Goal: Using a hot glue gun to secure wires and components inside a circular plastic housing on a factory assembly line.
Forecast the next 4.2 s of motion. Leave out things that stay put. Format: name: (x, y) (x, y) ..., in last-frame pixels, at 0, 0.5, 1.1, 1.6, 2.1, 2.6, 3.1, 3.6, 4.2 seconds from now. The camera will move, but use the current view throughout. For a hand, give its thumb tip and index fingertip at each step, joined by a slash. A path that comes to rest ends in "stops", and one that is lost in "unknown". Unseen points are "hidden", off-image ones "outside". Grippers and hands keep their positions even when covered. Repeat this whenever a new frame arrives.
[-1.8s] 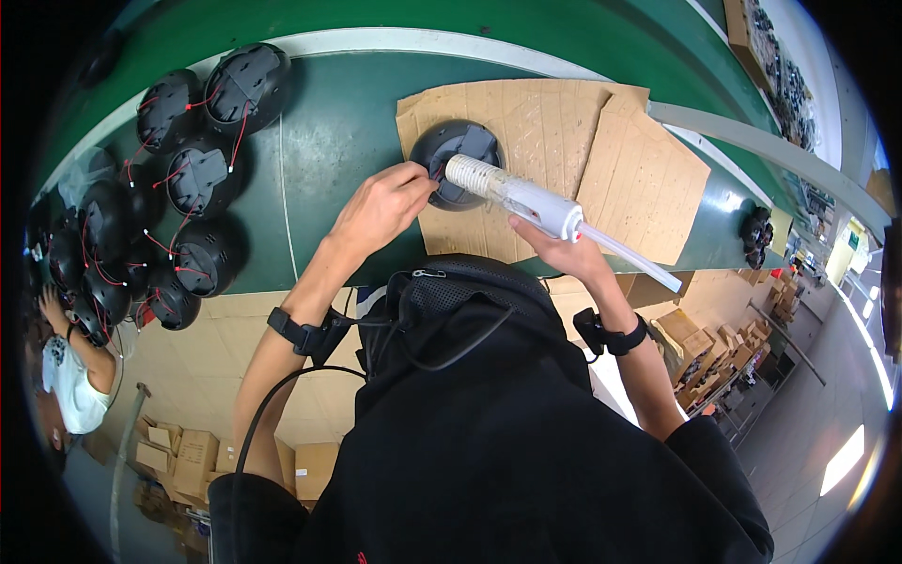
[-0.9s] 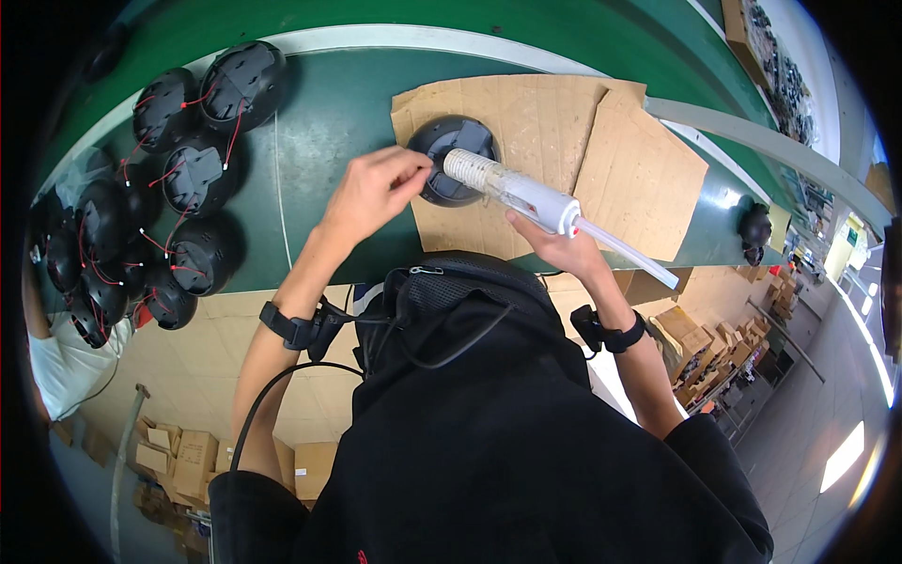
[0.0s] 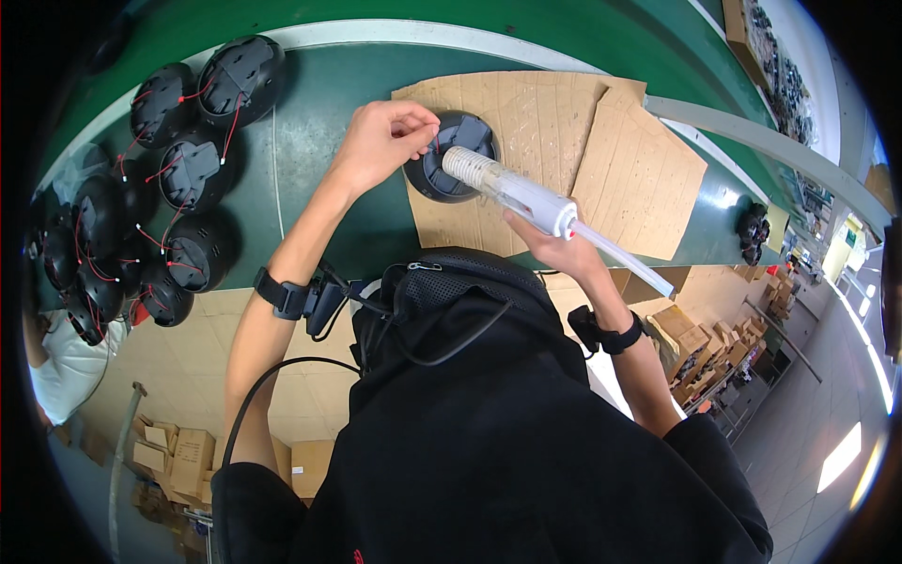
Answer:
white hot glue gun: (514, 193) (538, 196) (551, 152) (538, 145) (537, 159) (536, 190) (542, 200) (540, 192) (543, 188)
round black plastic housing: (451, 157) (449, 159) (449, 159) (449, 159) (447, 159) (433, 156) (449, 160) stops
left hand: (433, 130)/(436, 128) (417, 183)/(412, 180) (501, 197)/(498, 198) (461, 182)/(461, 170) (431, 148)/(429, 133) (438, 120)/(431, 116) (466, 105)/(457, 102) stops
right hand: (505, 217)/(511, 208) (527, 221)/(528, 205) (552, 176)/(545, 164) (538, 168)/(531, 150) (537, 182)/(531, 163) (532, 222)/(530, 206) (534, 220)/(536, 213) (533, 213)/(538, 212) (536, 218)/(541, 204)

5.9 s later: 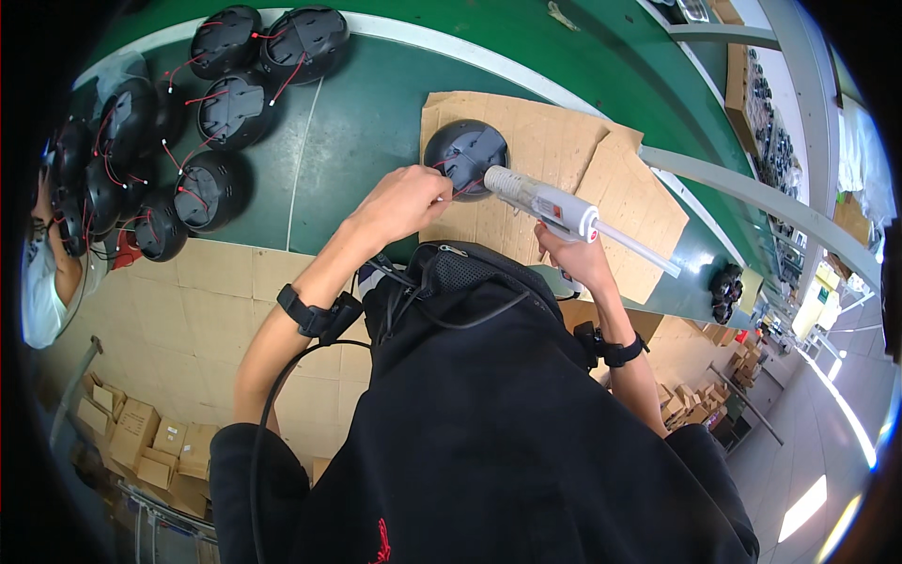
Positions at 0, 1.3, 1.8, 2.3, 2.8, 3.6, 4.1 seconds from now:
white hot glue gun: (544, 204) (548, 215) (553, 221) (563, 222) (569, 218) (612, 239) (618, 243)
round black plastic housing: (467, 159) (484, 152) (483, 154) (481, 157) (500, 160) (693, 278) (703, 320)
left hand: (441, 203)/(440, 198) (444, 191)/(466, 128) (445, 197)/(470, 124) (445, 198)/(470, 124) (440, 198)/(468, 121) (553, 206)/(608, 147) (640, 247)/(669, 250)
right hand: (539, 232)/(540, 221) (537, 237)/(536, 227) (539, 243)/(537, 235) (548, 237)/(546, 229) (557, 239)/(559, 231) (569, 256)/(595, 247) (522, 358)/(524, 353)

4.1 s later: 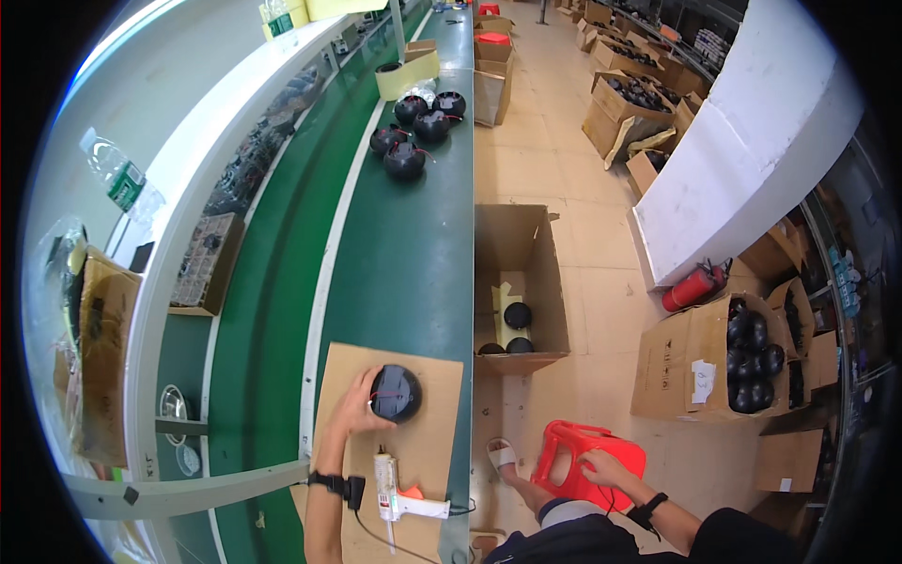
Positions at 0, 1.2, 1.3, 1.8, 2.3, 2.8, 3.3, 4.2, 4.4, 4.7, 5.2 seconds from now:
white hot glue gun: (390, 491) (521, 355) (571, 344) (592, 377) (585, 372) (488, 432) (456, 513) (396, 537) (380, 518) (351, 515) outside
round black plastic housing: (393, 393) (384, 289) (384, 289) (386, 308) (411, 193) stops
rectangular cardboard sheet: (390, 444) (397, 377) (389, 401) (379, 425) (379, 425) (391, 444) outside (385, 541) (380, 534) (387, 533) outside
glue-spotted cardboard sheet: (331, 539) (331, 539) (331, 539) (331, 539) (331, 539) (331, 539) outside outside (349, 561) (363, 555) outside
left hand: (389, 425)/(377, 364) (405, 471)/(391, 449) (386, 503)/(373, 481) (400, 342)/(349, 320) (432, 329)/(413, 306) (342, 504)/(327, 510) outside outside outside outside outside
right hand: (579, 470)/(575, 461) (527, 395)/(525, 374) (569, 386)/(564, 367) (588, 417)/(587, 401) (587, 418)/(587, 403) (540, 430)/(528, 407) (518, 473)/(499, 450) (468, 494)/(459, 475) (450, 481)/(437, 462) (422, 484)/(404, 465) (454, 524)/(443, 515)

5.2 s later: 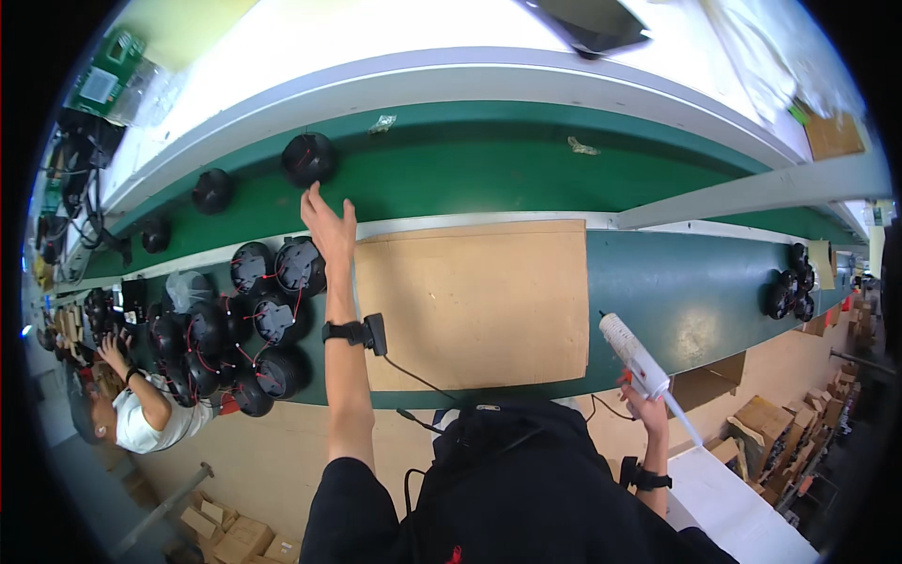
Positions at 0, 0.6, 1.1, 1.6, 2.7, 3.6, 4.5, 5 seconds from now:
white hot glue gun: (634, 357) (617, 392) (609, 335) (602, 367) (570, 358) (569, 358) (570, 359) (550, 367)
round black plastic housing: (309, 159) (328, 145) (490, 317) (483, 316) stops
left hand: (349, 202)/(316, 181) (351, 161)/(299, 128) (490, 355)/(476, 294) (449, 314)/(448, 304) (486, 285)/(488, 280) (482, 286)/(484, 281) (452, 342)/(457, 336) (458, 287)/(456, 285)
right hand: (625, 392)/(625, 378) (601, 421)/(604, 404) (599, 359)/(595, 339) (596, 389)/(591, 389) (557, 391)/(560, 374) (556, 393)/(556, 376) (558, 388)/(555, 372) (551, 390)/(550, 373)

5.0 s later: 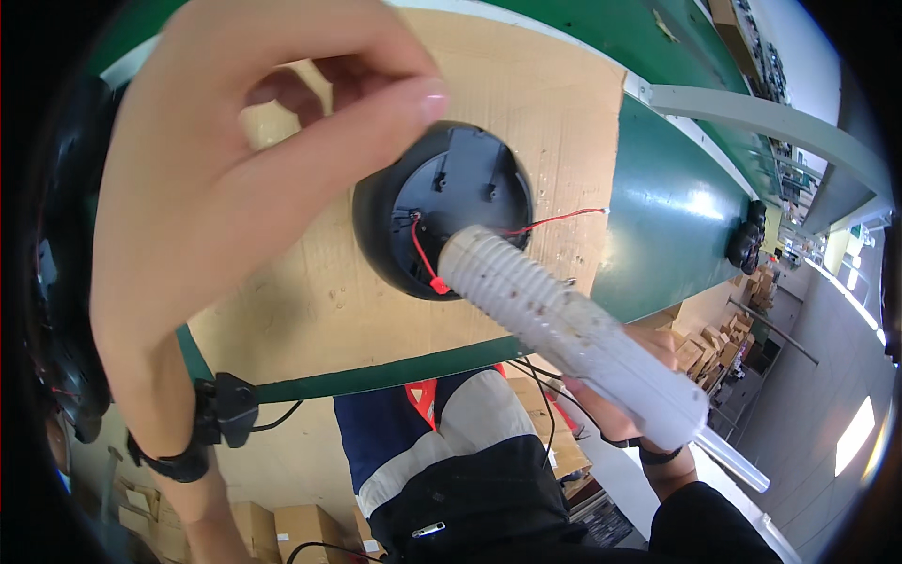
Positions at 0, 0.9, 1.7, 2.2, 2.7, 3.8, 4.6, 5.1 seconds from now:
white hot glue gun: (571, 331) hidden (618, 332) (623, 336) (631, 334) (631, 335) (635, 291) (700, 317)
round black plastic housing: (443, 210) (440, 213) (437, 215) (446, 213) (456, 180) (444, 214) (475, 217) (451, 212)
left hand: (387, 104)/(374, 104) (577, 189)/(568, 184) (574, 195)/(565, 196) (577, 192)/(549, 182) (458, 290)/(470, 280) (399, 319)/(414, 123) (432, 301)/(415, 139) (439, 289)/(461, 140)

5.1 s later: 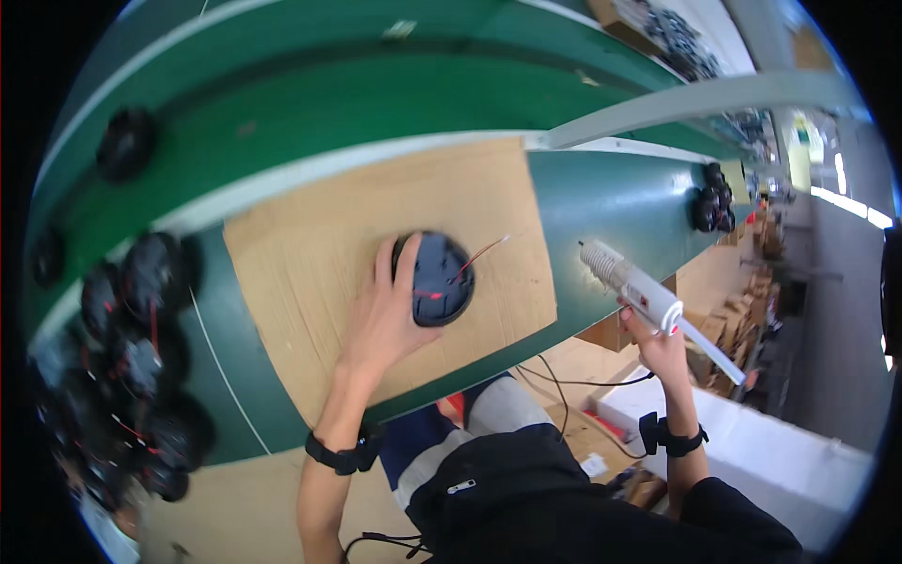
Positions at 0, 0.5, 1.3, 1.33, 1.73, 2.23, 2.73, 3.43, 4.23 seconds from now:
white hot glue gun: (633, 288) (647, 345) (657, 347) (661, 343) (629, 312) (606, 338) (588, 308) (608, 326) (562, 328)
round black plastic housing: (433, 278) (585, 269) (708, 213) stops
round black plastic housing: (127, 144) (127, 144) (127, 144) (127, 144) (127, 144) (150, 111) (454, 278) (467, 266) (452, 264)
left hand: (432, 327)/(416, 238) (574, 306)/(601, 238) (614, 238)/(614, 219) (607, 244)/(608, 225) (242, 258)/(221, 241) (172, 110)/(106, 118) (452, 329)/(451, 250) (439, 261)/(443, 244) (451, 230)/(455, 221)
right hand: (626, 316)/(628, 301) (640, 363)/(641, 355) (652, 366)/(649, 359) (657, 362)/(653, 354) (631, 334)/(625, 321) (600, 367)/(594, 353) (583, 337)/(574, 327) (595, 358)/(586, 338) (562, 365)/(561, 341)

